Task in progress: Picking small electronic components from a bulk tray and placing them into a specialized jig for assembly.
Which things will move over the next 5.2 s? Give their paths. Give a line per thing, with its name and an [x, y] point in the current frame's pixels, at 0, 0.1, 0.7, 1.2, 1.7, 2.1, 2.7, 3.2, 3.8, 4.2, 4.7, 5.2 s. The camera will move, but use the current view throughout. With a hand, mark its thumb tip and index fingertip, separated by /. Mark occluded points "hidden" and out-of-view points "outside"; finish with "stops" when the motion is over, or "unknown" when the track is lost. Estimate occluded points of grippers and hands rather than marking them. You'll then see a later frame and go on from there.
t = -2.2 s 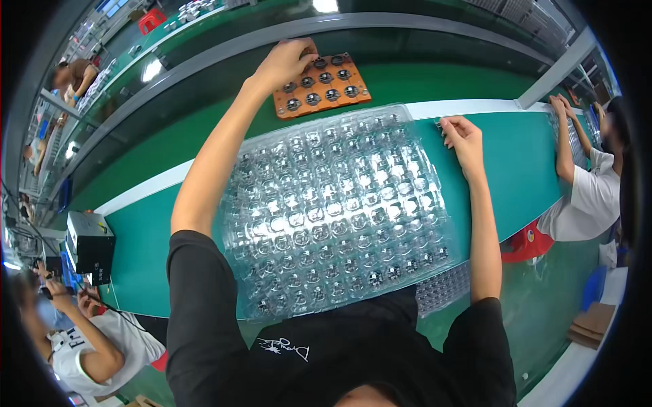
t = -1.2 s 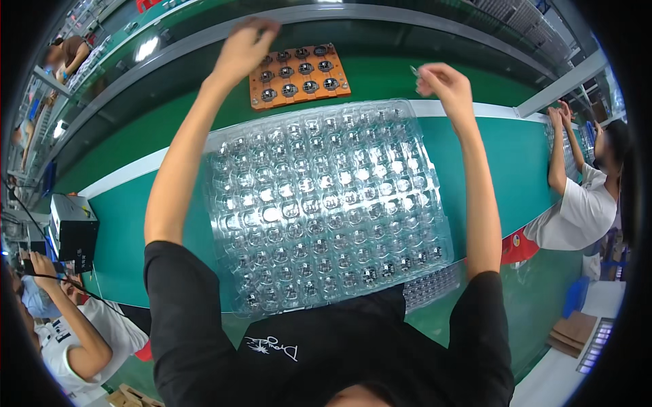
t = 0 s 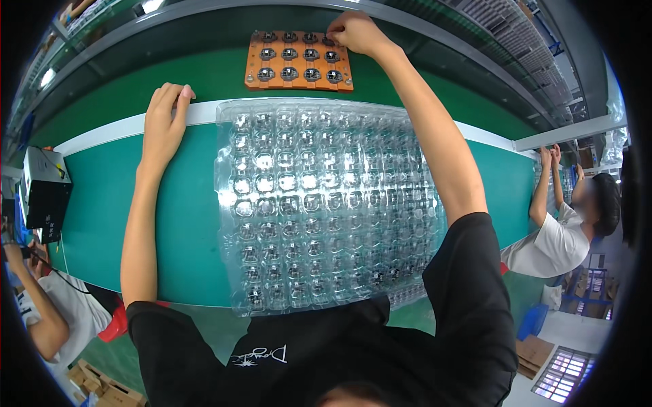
small black and metal component: [329, 41] [325, 41] [306, 43] [307, 41] [307, 38] [307, 38] [307, 38] hidden hidden hidden hidden hidden
left hand: [189, 90]/[187, 97] [188, 92]/[187, 99] [188, 95]/[186, 102] [180, 119]/[180, 118] [209, 113]/[204, 117] [215, 102]/[211, 108] [214, 105]/[208, 109] [210, 107]/[207, 108] [195, 114]/[198, 106] [195, 113]/[198, 106] [204, 112]/[205, 106] [214, 110]/[215, 104]
right hand: [329, 33]/[329, 31] [328, 33]/[325, 31] [313, 36]/[312, 35] [313, 35]/[321, 32] [448, 97]/[451, 107] [445, 100]/[450, 92] [445, 101]/[447, 96] [442, 104]/[444, 98] [440, 105]/[440, 103] [441, 106]/[443, 102] [436, 107]/[438, 102] [451, 107]/[451, 104]

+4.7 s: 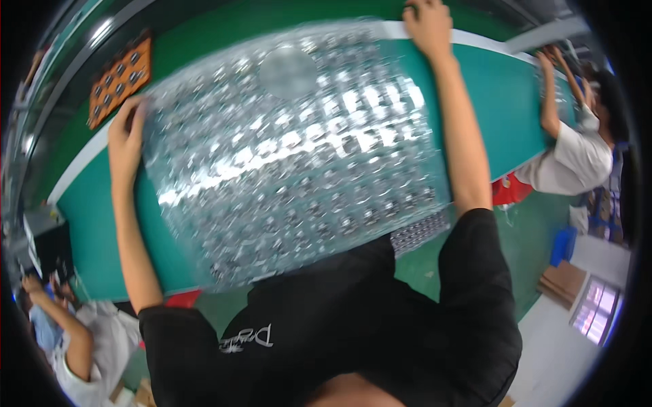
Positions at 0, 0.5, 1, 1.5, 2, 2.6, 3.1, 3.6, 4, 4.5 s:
left hand: [141, 109]/[143, 103] [144, 104]/[147, 97] [141, 103]/[144, 92] [139, 102]/[143, 89] [139, 103]/[142, 91] [140, 102]/[144, 90] [135, 105]/[139, 95] [162, 87]/[166, 82] [134, 101]/[138, 87] [138, 101]/[142, 88]
right hand: [395, 14]/[395, 9] [412, 10]/[412, 7] [411, 5]/[411, 2] [411, 4]/outside [412, 4]/[413, 0] [414, 4]/outside [404, 4]/[402, 0] [433, 12]/[432, 10] [417, 5]/[415, 2] [403, 3]/[401, 1]

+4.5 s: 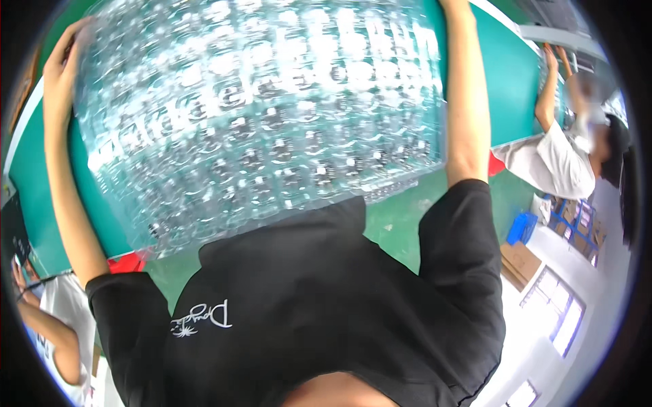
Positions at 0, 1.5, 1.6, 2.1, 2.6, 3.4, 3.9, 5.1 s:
left hand: [90, 25]/[99, 10] [81, 33]/[88, 19] [81, 34]/[88, 20] [89, 29]/[98, 13] [89, 23]/[98, 8] [88, 36]/[94, 22] [89, 37]/[95, 28] [78, 39]/[85, 27]

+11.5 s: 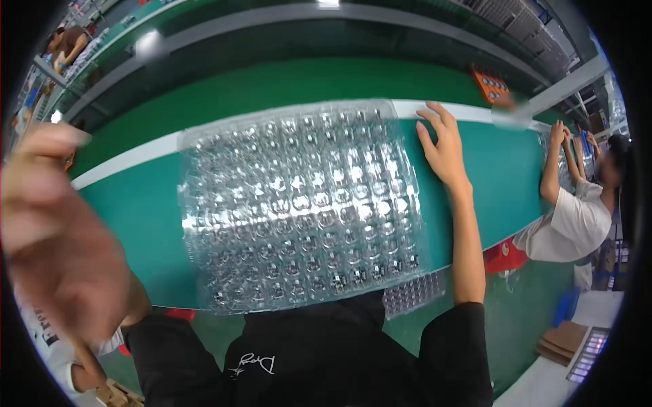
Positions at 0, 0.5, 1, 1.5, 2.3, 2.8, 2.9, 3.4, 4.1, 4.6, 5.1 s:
small black and metal component: [219, 299] [219, 299] [230, 292] [189, 273] [263, 153] [304, 171] [299, 178] [300, 176] [288, 181] [285, 180] [329, 131]
small black and metal component: [338, 280] [338, 280] [336, 284] [338, 278] [476, 147] [472, 135] [469, 137] [468, 144] [462, 144] stops
left hand: [98, 237]/[111, 178] [212, 290]/[208, 284] [223, 305]/[222, 291] [180, 265]/[180, 272] [254, 137]/[254, 149] [299, 179]/[299, 169] [294, 183]/[294, 172] [294, 180]/[291, 170] [283, 181]/[278, 174] [280, 180]/[275, 174] [324, 134]/[323, 129]
right hand: [425, 130]/[425, 119] [310, 307]/[305, 294] [335, 296]/[334, 278] [340, 294]/[353, 286] [468, 140]/[468, 142] [465, 133]/[471, 137] [462, 134]/[469, 138] [461, 142]/[467, 142] [457, 143]/[459, 144] stops

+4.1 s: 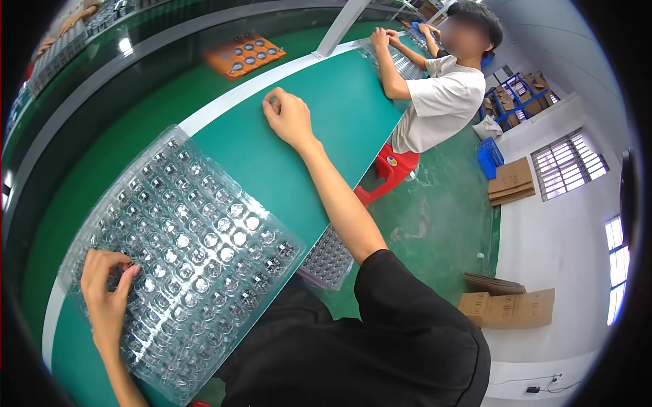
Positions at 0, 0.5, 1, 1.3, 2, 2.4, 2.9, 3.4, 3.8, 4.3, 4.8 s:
small black and metal component: [134, 264] [134, 263] [133, 192] [172, 97] [195, 72] [188, 81] [175, 83] [175, 83] [175, 83] hidden hidden
small black and metal component: [273, 103] [271, 103] [275, 104] [271, 104] [271, 103] [272, 103] [269, 102] [188, 89] [181, 98] hidden hidden
left hand: [131, 268]/[121, 266] [128, 268]/[120, 268] [125, 203]/[121, 199] [168, 100]/[163, 97] [194, 70]/[191, 68] [187, 71]/[184, 69] [176, 70]/[169, 71] [104, 227]/[91, 202] [105, 237]/[92, 212] [111, 241]/[99, 216] [265, 327]/[257, 302]
right hand: [266, 105]/[269, 105] [265, 105]/[270, 105] [266, 104]/[271, 103] [264, 104]/[269, 103] [264, 104]/[269, 104] [264, 104]/[269, 103] [261, 102]/[266, 101] [190, 91]/[190, 88] [184, 94]/[182, 90] [189, 101]/[194, 97] [292, 294]/[274, 282]

